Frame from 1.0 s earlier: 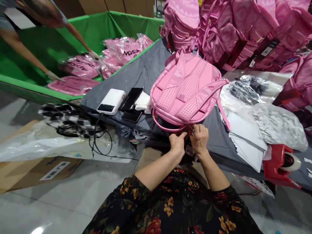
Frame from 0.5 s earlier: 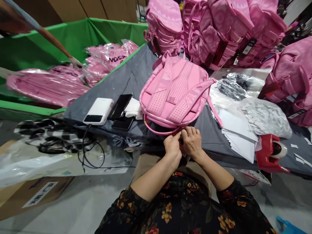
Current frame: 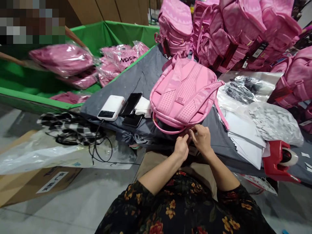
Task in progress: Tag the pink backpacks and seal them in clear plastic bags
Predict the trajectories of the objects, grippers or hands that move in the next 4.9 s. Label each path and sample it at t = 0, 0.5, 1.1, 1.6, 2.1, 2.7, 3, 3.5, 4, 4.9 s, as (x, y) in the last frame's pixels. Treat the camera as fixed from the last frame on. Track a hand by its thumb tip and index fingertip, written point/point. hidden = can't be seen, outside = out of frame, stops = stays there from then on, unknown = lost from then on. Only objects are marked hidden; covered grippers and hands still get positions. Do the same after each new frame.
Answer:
pink backpack: (184, 92) (184, 92) (184, 92) (184, 92) (184, 92) (184, 92) (184, 92) (184, 92) (184, 92) (196, 118)
strip of clear tape: hidden hidden (287, 174) (297, 182) (223, 145) (193, 133) hidden hidden hidden hidden
left hand: (190, 134)/(189, 131) (195, 132)/(192, 130) (191, 134)/(188, 134) (190, 134)/(190, 136) (197, 134)/(192, 132) (196, 134)/(193, 132) (193, 132)/(190, 130) (194, 133)/(190, 131) (192, 134)/(190, 134) (173, 71)/(170, 65)
right hand: (190, 129)/(191, 132) (200, 132)/(201, 132) (293, 174)/(290, 179) (299, 181)/(301, 186) (226, 143)/(225, 149) (192, 131)/(195, 132) (195, 131)/(195, 133) (192, 132)/(193, 136) (194, 131)/(198, 138) (209, 124)/(207, 126)

